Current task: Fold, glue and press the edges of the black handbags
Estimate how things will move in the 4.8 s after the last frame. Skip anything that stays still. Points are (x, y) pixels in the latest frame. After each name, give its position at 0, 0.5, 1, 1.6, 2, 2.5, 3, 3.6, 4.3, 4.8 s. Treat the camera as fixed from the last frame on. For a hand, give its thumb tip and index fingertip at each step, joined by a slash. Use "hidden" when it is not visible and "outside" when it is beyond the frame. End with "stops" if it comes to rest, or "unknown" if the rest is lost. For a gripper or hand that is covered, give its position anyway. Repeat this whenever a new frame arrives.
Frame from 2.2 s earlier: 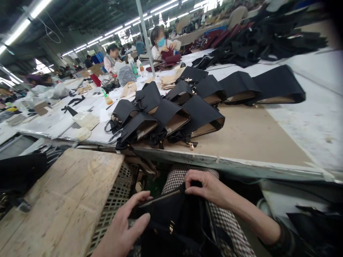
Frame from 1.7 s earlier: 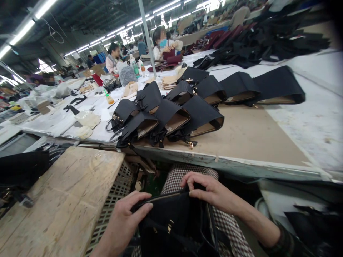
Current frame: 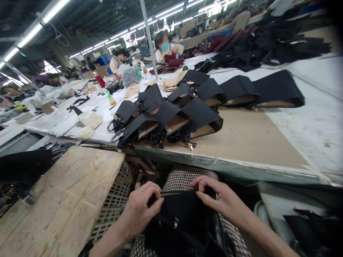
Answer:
black handbag with plastic-wrapped handles: (180, 224) (182, 221) (181, 223) (184, 225) (184, 222) (185, 220) (194, 223) (193, 223) (188, 227) outside
left hand: (159, 199)/(158, 202) (162, 194)/(160, 199) (157, 197)/(154, 198) (169, 201)/(171, 197) (168, 197)/(171, 199) (172, 196)/(169, 200) (192, 197)/(191, 199) (194, 200)/(197, 201) (189, 193)/(184, 193) (160, 199)/(164, 196)
right hand: (198, 192)/(204, 197) (200, 190)/(205, 195) (199, 189)/(206, 195) (201, 191)/(207, 196) (201, 190)/(207, 195) (204, 194)/(209, 197) (206, 197)/(209, 200) (204, 194)/(206, 197) (220, 206)/(216, 181) outside/(236, 223)

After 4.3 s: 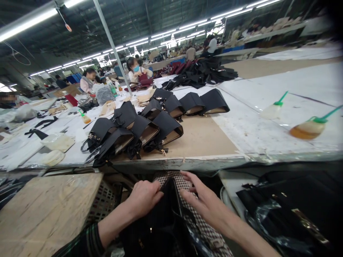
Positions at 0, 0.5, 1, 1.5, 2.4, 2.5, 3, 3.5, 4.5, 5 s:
black handbag with plastic-wrapped handles: (163, 225) (177, 240) (165, 233) (169, 225) (167, 223) (166, 223) (168, 221) (168, 220) (170, 225) (179, 221)
left hand: (163, 193)/(159, 195) (136, 205)/(140, 202) (157, 207)/(157, 202) (160, 213)/(159, 209) (159, 195)/(155, 197) (159, 195)/(154, 197) (159, 190)/(155, 194) (160, 190)/(156, 193) (161, 197)/(159, 186) (159, 197)/(160, 198)
right hand: (181, 194)/(179, 176) (208, 232)/(192, 204) (193, 218)/(186, 208) (190, 212)/(188, 212) (184, 205)/(181, 204) (183, 204)/(182, 207) (186, 200)/(187, 196) (187, 200)/(185, 204) (165, 200)/(165, 203) (175, 198)/(165, 194)

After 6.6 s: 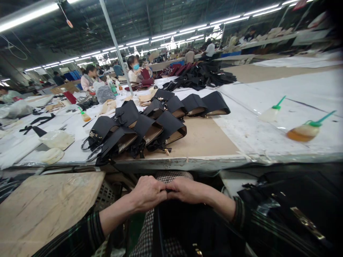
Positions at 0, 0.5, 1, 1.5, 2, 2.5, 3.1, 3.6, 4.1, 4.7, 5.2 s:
black handbag with plastic-wrapped handles: (193, 230) (187, 220) (182, 210) (171, 217) (164, 213) (160, 217) (159, 217) (160, 217) (163, 221) (162, 219) (166, 217)
left hand: (170, 192)/(163, 199) (149, 180)/(150, 171) (159, 211)/(157, 221) (154, 220)/(153, 222) (147, 216)/(147, 210) (140, 214)/(143, 214) (141, 212)/(134, 221) (146, 206)/(143, 210) (151, 200)/(142, 213) (168, 197)/(165, 191) (169, 193)/(167, 189)

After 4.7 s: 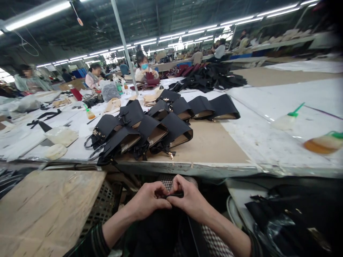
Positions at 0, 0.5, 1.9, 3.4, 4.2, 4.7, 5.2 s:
black handbag with plastic-wrapped handles: (163, 230) (168, 228) (185, 242) (191, 252) (174, 234) (161, 238) (164, 241)
left hand: (171, 206)/(168, 199) (173, 201)/(170, 197) (164, 228)/(172, 213) (204, 228)/(192, 229) (159, 208)/(158, 208) (154, 210)/(154, 207) (153, 204)/(148, 211)
right hand: (171, 198)/(176, 192) (181, 196)/(178, 191) (221, 232)/(206, 210) (206, 225)/(197, 223) (202, 209)/(193, 205) (163, 205)/(167, 210) (160, 205)/(164, 207)

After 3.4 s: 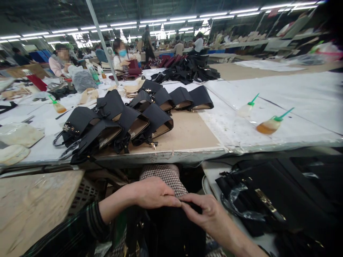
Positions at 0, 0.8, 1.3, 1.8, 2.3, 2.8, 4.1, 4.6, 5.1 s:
black handbag with plastic-wrapped handles: (169, 230) (155, 217) (142, 224) (146, 226) (152, 226) (154, 218) (169, 195) (155, 201) (157, 201)
left hand: (180, 206)/(170, 210) (140, 197)/(139, 198) (135, 200)/(135, 197) (134, 195)/(130, 202) (140, 195)/(133, 201) (134, 195)/(132, 192) (138, 219)/(146, 216) unknown
right hand: (182, 203)/(175, 203) (180, 190)/(173, 188) (144, 194)/(148, 197) (141, 194)/(146, 195) (146, 192)/(152, 198) (150, 188)/(151, 191) (205, 218)/(208, 225) (192, 206)/(185, 214) (183, 195)/(175, 196)

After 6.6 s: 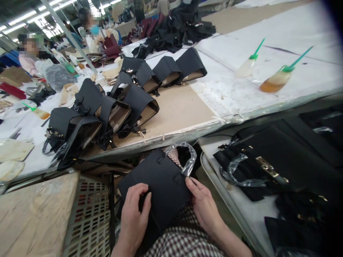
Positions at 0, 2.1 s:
right hand: (187, 179)/(178, 174) (262, 100)/(264, 100)

